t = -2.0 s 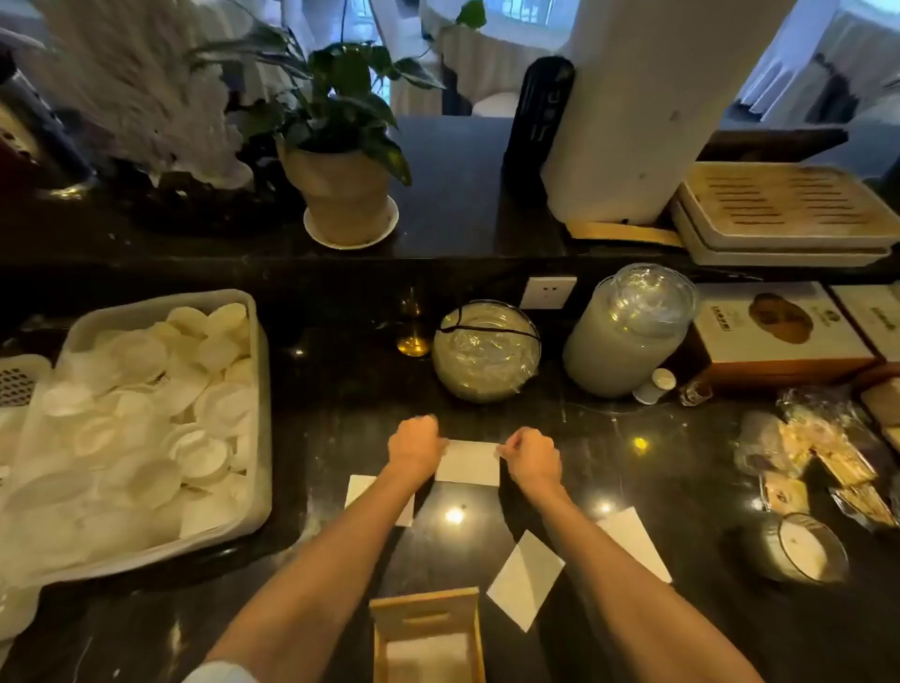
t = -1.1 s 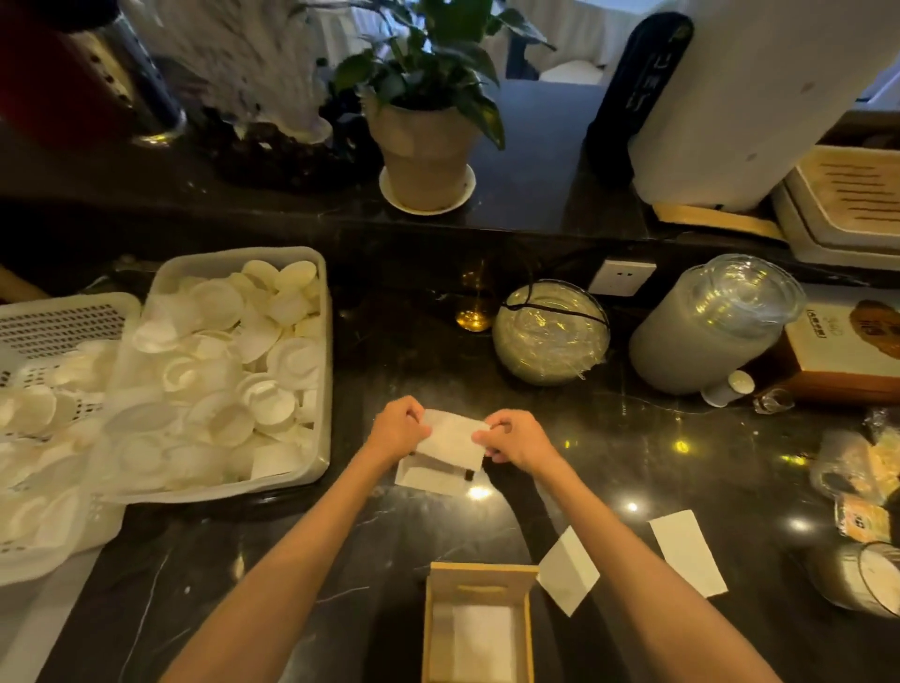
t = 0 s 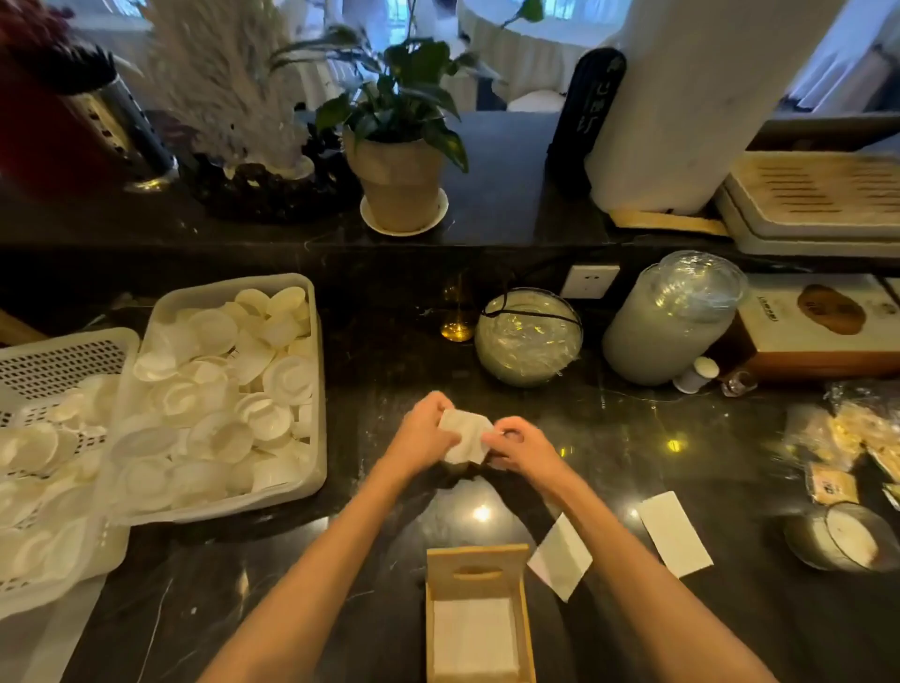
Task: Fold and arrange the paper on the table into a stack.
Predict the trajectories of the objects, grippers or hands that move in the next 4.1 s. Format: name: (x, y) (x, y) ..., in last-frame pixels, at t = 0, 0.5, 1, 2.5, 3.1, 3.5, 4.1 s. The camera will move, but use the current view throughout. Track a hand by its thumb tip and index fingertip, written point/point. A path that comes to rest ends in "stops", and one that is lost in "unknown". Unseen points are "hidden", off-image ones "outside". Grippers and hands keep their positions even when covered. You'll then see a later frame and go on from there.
white paper napkin: (465, 435) (610, 535) (567, 547) (672, 534) (648, 581) (644, 610) (658, 615)
left hand: (454, 437)/(452, 417) (592, 546)/(579, 517) (563, 578)/(540, 554) (648, 509)/(647, 486) (630, 590)/(639, 585) (623, 629)/(624, 586) (628, 615)/(621, 583)
right hand: (484, 437)/(487, 434) (637, 526)/(632, 517) (585, 527)/(576, 523) (683, 557)/(700, 558) (672, 589)/(661, 565) (683, 614)/(673, 565) (687, 613)/(678, 572)

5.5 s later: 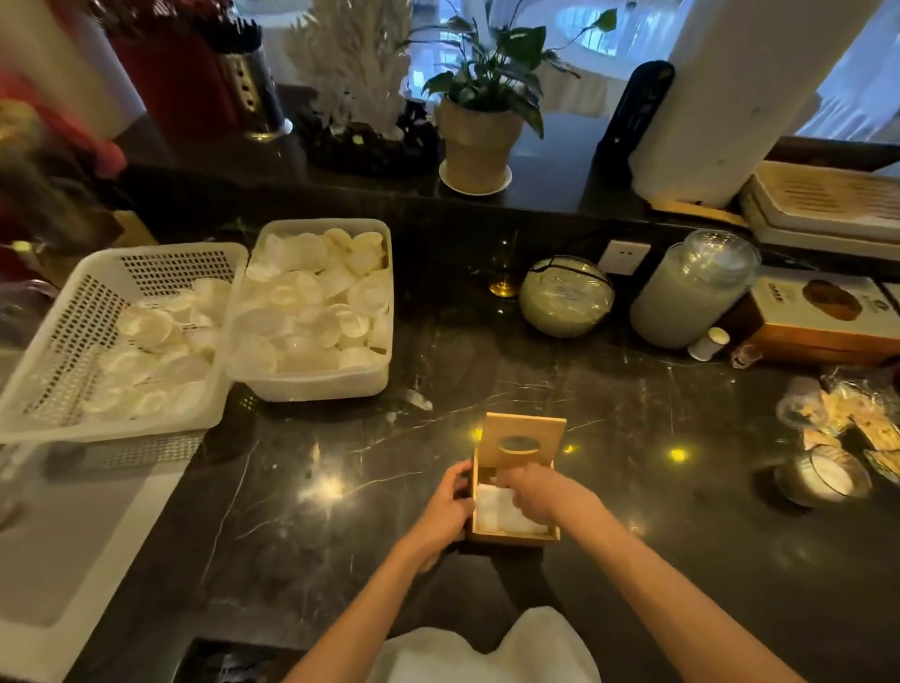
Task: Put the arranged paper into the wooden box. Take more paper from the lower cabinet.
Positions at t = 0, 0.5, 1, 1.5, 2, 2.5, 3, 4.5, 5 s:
left hand: (476, 501)/(478, 462) (473, 503)/(475, 461) (473, 503)/(476, 459) (477, 502)/(473, 459) (492, 505)/(486, 492) (504, 500)/(502, 478) (507, 513)/(482, 467) (277, 664)/(274, 670) unknown
right hand: (519, 499)/(498, 482) (505, 504)/(494, 485) (483, 514)/(489, 483) (482, 503)/(485, 475) (522, 500)/(536, 505) (538, 489)/(517, 483) (532, 506)/(551, 477) (307, 643)/(320, 619) unknown

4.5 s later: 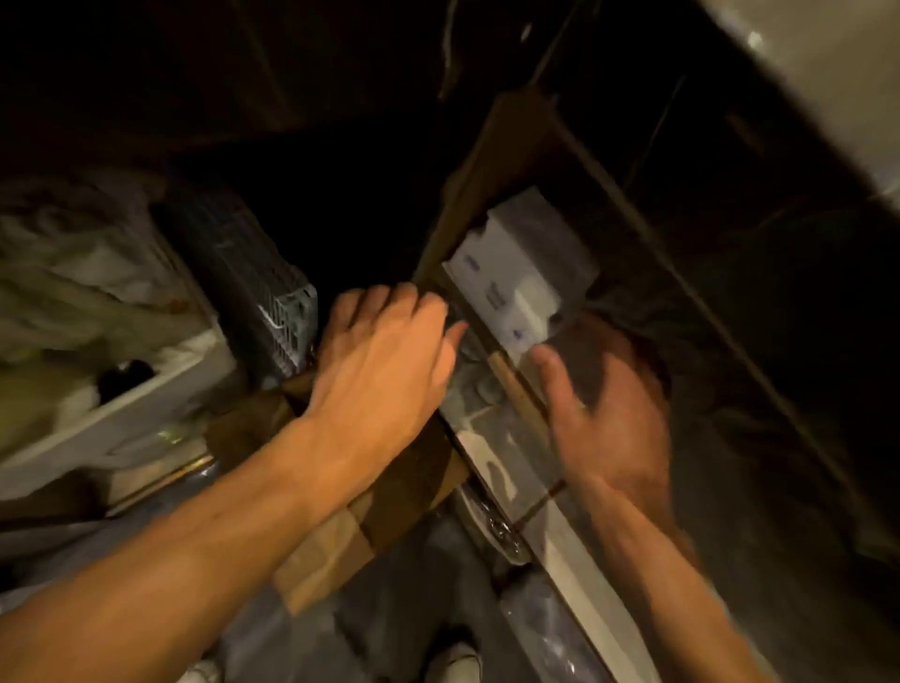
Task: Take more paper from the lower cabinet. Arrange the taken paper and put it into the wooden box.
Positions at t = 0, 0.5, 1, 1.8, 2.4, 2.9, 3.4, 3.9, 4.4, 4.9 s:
thick stack of white napkins: (517, 270) (499, 281) (484, 291) hidden hidden hidden hidden hidden hidden hidden

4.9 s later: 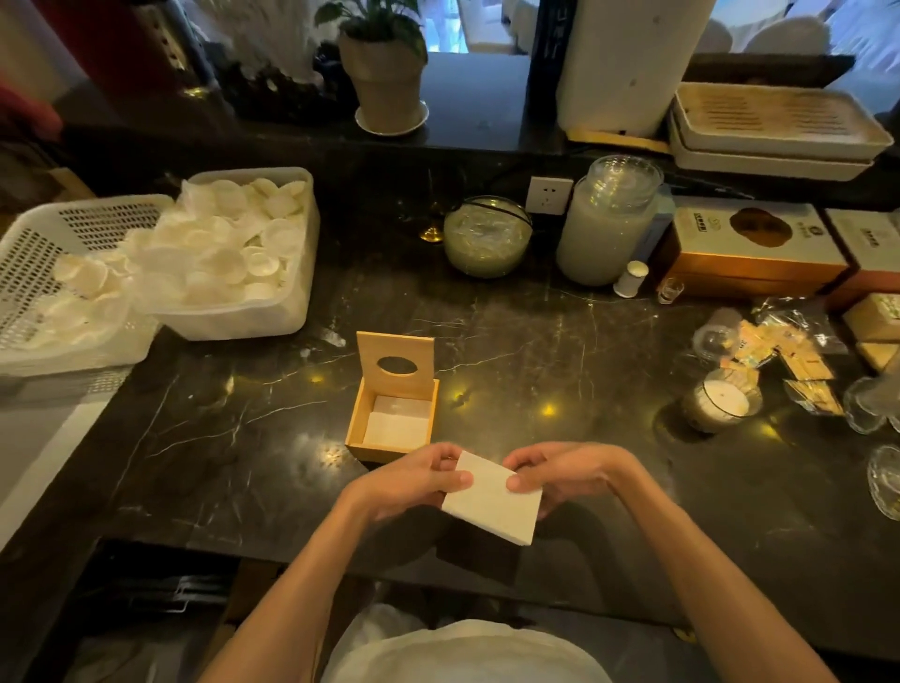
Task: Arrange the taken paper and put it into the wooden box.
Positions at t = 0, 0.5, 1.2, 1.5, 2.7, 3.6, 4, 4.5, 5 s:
thick stack of white napkins: (494, 497) (387, 437) (395, 419) (396, 429) (400, 435) (379, 426) (387, 421) (388, 420) (392, 427)
left hand: (474, 478)/(476, 463) (368, 412)/(379, 381) (359, 344)/(371, 319) (369, 348)/(369, 350) (369, 349)/(374, 352) (370, 369)/(369, 337) (368, 431)/(367, 441) (376, 432)/(378, 417) (375, 432)/(375, 417)
right hand: (507, 488)/(497, 480) (380, 421)/(381, 413) (389, 413)/(377, 382) (387, 418)/(380, 402) (396, 425)/(385, 404) (389, 421)/(367, 392) (385, 448)/(408, 440) (402, 427)/(415, 403) (425, 440)/(427, 426)

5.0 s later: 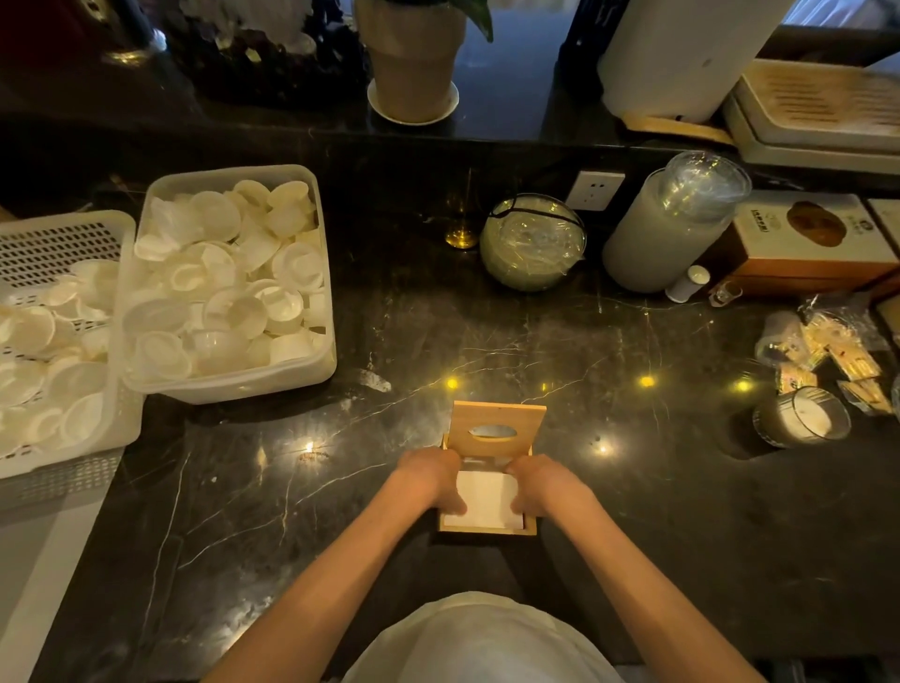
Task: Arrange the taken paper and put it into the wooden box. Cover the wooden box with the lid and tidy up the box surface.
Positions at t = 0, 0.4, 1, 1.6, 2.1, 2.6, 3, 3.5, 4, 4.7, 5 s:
thick stack of white napkins: (487, 500) (486, 498) (488, 498) (488, 498) (473, 489) (471, 489) (476, 489) (485, 489) (487, 483) stops
left hand: (464, 505)/(451, 480) (466, 498)/(466, 467) (435, 409)/(459, 412) (456, 476)/(453, 424) (454, 478)/(455, 428) (454, 477)/(455, 427) (455, 477)/(456, 426) (476, 479)/(480, 479) (482, 460)/(483, 472) (480, 466)/(478, 475) (480, 467)/(476, 478)
right hand: (519, 505)/(509, 480) (512, 510)/(500, 464) (584, 420)/(539, 420) (513, 483)/(535, 425) (480, 495)/(474, 481) (484, 497)/(474, 472) (489, 489)/(491, 493) (506, 492)/(503, 495) (500, 480)/(499, 489) (503, 467)/(502, 486) (499, 470)/(495, 482)

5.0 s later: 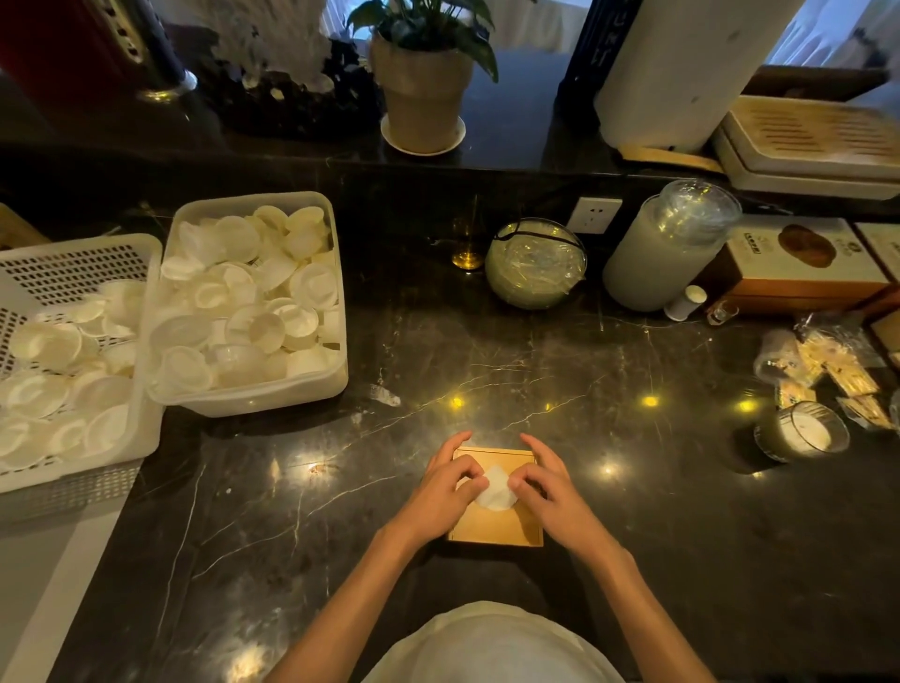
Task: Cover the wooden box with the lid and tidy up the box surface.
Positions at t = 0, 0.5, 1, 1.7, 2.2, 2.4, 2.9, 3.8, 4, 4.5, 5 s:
thick stack of white napkins: (495, 490) (493, 492) (494, 493) (498, 491) (496, 489) (496, 493) (496, 493) (496, 487) (496, 487) (497, 484) (455, 294)
wooden tissue box with hinged lid: (495, 497) (495, 498) (495, 498) (496, 498) (496, 497) (496, 497) (497, 497) (495, 496) (495, 496) (497, 490) (455, 303)
left hand: (488, 478)/(484, 489) (488, 478)/(485, 489) (486, 479)/(483, 491) (488, 479)/(485, 488) (484, 475)/(485, 485) (474, 477)/(482, 452) (491, 499)/(460, 441) (485, 482)/(482, 481) (483, 482)/(482, 482) (464, 481)/(452, 450) (432, 286)/(427, 284)
right hand: (507, 480)/(502, 493) (497, 487)/(499, 502) (496, 469)/(488, 495) (510, 486)/(509, 492) (512, 482)/(510, 489) (526, 481)/(515, 473) (517, 494)/(541, 449) (508, 484)/(504, 492) (513, 484)/(511, 484) (550, 471)/(531, 452) (499, 279)/(468, 285)

